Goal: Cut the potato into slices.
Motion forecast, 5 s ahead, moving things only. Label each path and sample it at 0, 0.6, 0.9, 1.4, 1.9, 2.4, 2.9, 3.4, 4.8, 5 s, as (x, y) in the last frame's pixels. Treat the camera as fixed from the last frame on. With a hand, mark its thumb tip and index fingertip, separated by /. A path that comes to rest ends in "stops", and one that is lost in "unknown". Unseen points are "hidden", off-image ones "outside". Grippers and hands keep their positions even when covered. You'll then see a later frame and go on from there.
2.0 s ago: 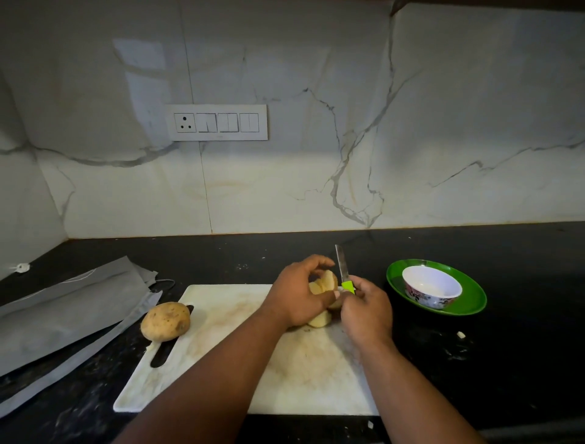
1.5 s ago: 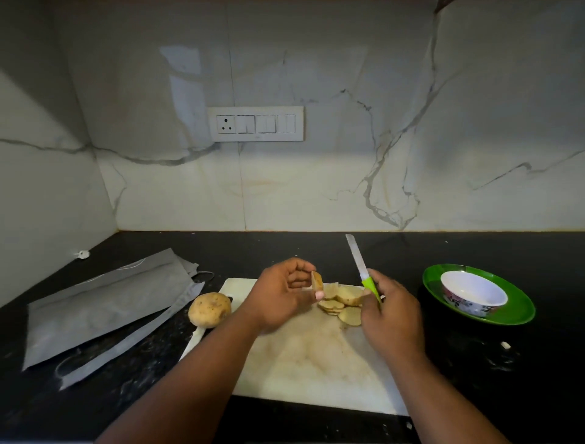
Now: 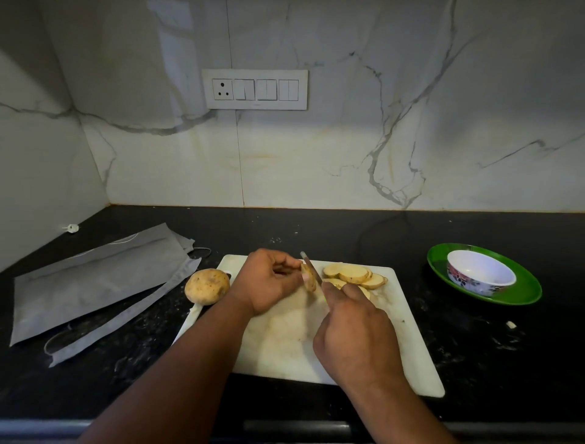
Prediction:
green-handled knife: (319, 281) (318, 285) (319, 284) (315, 286) (316, 290) (324, 298) (334, 306) (357, 291) (354, 292) (334, 295)
left hand: (306, 277)/(306, 271) (314, 249)/(298, 274) (313, 249)/(298, 275) (309, 251)/(298, 275) (312, 254)/(301, 267) (324, 273)/(319, 277) (315, 280)/(318, 276) (311, 267)/(318, 245) (295, 233)/(295, 236) (237, 277)/(248, 250)
right hand: (321, 303)/(321, 262) (321, 311)/(320, 269) (321, 316)/(320, 275) (322, 310)/(318, 268) (317, 309)/(313, 289) (318, 316)/(315, 306) (335, 316)/(332, 283) (356, 300)/(356, 266) (355, 304)/(350, 270) (340, 309)/(332, 278)

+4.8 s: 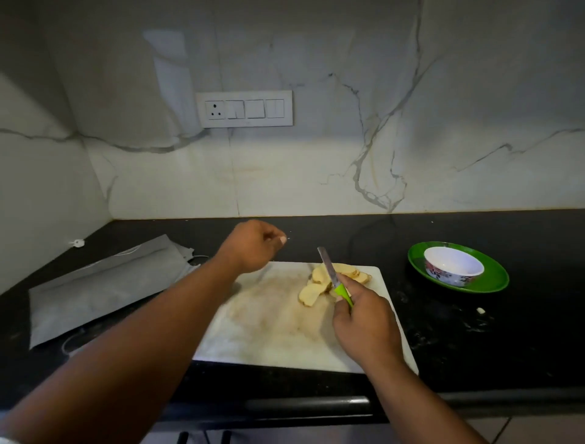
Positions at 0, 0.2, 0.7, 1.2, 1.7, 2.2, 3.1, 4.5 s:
green-handled knife: (337, 286) (320, 289) (302, 300) (287, 286) (275, 287) (269, 284) (269, 294) (263, 277)
whole round potato: (207, 289) (207, 289) (239, 278) (254, 283) stops
left hand: (285, 237)/(285, 239) (233, 277)/(243, 254) (239, 300)/(244, 261) (264, 293)/(257, 261) (265, 292)/(257, 262) (265, 293)/(263, 270) (264, 293)/(257, 262) (264, 295)/(255, 274)
right hand: (339, 296)/(334, 267) (325, 301)/(318, 274) (302, 309)/(301, 280) (289, 304)/(289, 263) (276, 308)/(277, 263) (273, 307)/(270, 264) (271, 316)/(268, 288) (263, 297)/(263, 278)

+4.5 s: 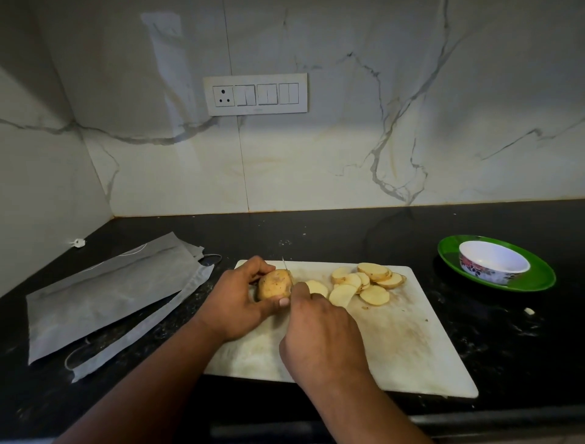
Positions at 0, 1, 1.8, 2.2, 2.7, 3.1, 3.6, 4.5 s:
green-handled knife: (291, 279) (315, 312) (295, 288) (294, 302) (295, 313) (311, 299) (302, 297) (290, 297)
right hand: (292, 303)/(290, 280) (315, 321)/(313, 287) (299, 302)/(296, 272) (299, 312)/(293, 278) (302, 327)/(293, 292) (314, 307)/(311, 281) (304, 304)/(301, 278) (288, 300)/(287, 283)

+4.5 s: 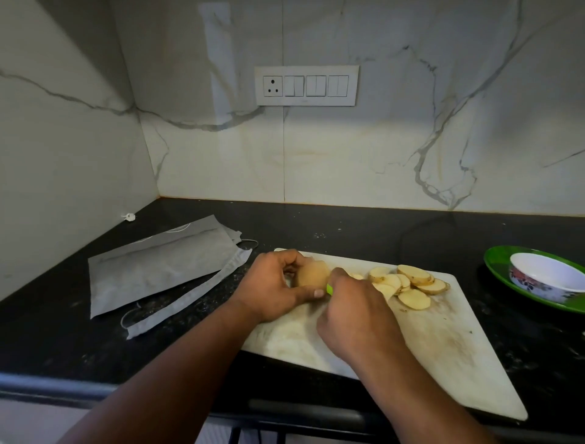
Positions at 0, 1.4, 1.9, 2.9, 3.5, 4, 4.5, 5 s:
green-handled knife: (329, 287) (353, 293) (330, 288) (318, 284) (321, 302) (345, 298) (328, 291) (320, 283)
whole round potato: (311, 276) (300, 277) stops
left hand: (323, 292)/(313, 264) (312, 291)/(300, 266) (313, 293)/(300, 268) (313, 292)/(302, 274) (311, 288)/(297, 270) stops
right hand: (328, 290)/(327, 273) (357, 298)/(354, 277) (332, 294)/(331, 267) (324, 293)/(319, 269) (327, 309)/(315, 284) (348, 306)/(342, 278) (329, 297)/(328, 268) (322, 291)/(318, 261)

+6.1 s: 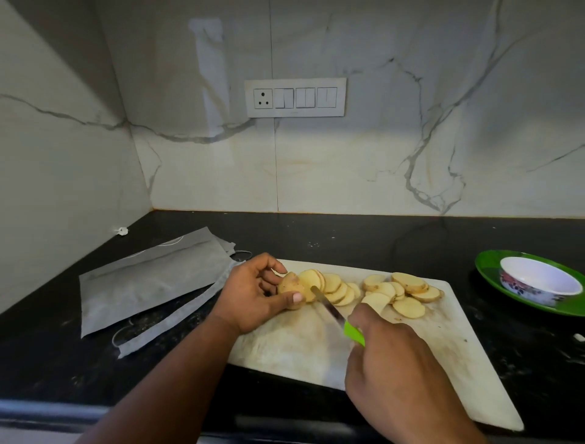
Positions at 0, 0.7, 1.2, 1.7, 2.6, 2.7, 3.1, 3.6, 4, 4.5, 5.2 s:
green-handled knife: (345, 324) (314, 300) (314, 296) (312, 295) (310, 317) (305, 311) (318, 327) (331, 330) (337, 328) (341, 319) (345, 315)
whole round potato: (291, 289) (293, 289) (294, 289) (293, 289) (293, 290) (294, 289) (292, 289) (289, 293) (281, 293) (278, 287) (286, 299)
left hand: (301, 298)/(285, 275) (300, 298)/(285, 286) (298, 296)/(285, 285) (301, 295)/(286, 285) (302, 294)/(286, 287) (299, 296)/(285, 290) (298, 289)/(285, 284) (296, 282)/(271, 291) (290, 276)/(271, 279) (291, 285)/(294, 278) (296, 322)/(283, 285)
right hand: (345, 330)/(339, 307) (315, 305)/(312, 275) (315, 298)/(313, 268) (312, 298)/(310, 269) (314, 324)/(305, 300) (308, 317)/(300, 292) (329, 335)/(313, 313) (334, 339)/(328, 323) (338, 340)/(336, 324) (356, 340)/(343, 336) (353, 331)/(346, 322)

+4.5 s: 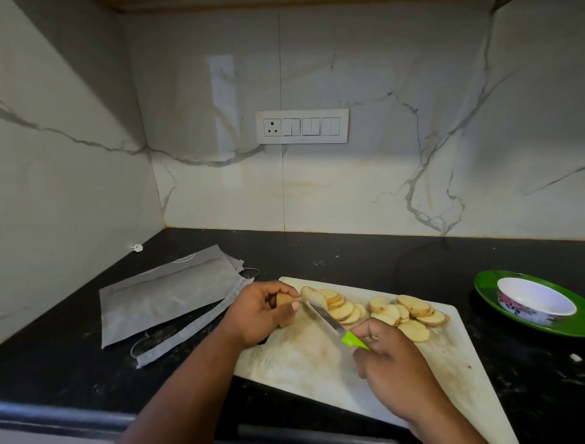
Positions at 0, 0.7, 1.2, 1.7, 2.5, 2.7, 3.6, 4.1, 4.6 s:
green-handled knife: (344, 334) (348, 330) (319, 333) (309, 327) (305, 326) (311, 333) (304, 327) (343, 321) (325, 330)
whole round potato: (285, 304) (293, 315) (290, 314) (290, 313) (290, 312) (291, 312) (282, 312) (286, 316) (294, 315)
left hand: (297, 302)/(300, 295) (302, 337)/(290, 302) (295, 333)/(287, 305) (292, 332)/(282, 309) (296, 328)/(286, 309) (295, 326)/(285, 309) (292, 327)/(277, 309) (287, 330)/(281, 311) (303, 327)/(290, 307)
right hand: (358, 355)/(346, 351) (355, 346)/(349, 337) (316, 342)/(311, 314) (312, 341)/(307, 312) (305, 354)/(304, 317) (318, 354)/(309, 321) (305, 354)/(307, 316) (353, 331)/(345, 305) (324, 337)/(324, 306)

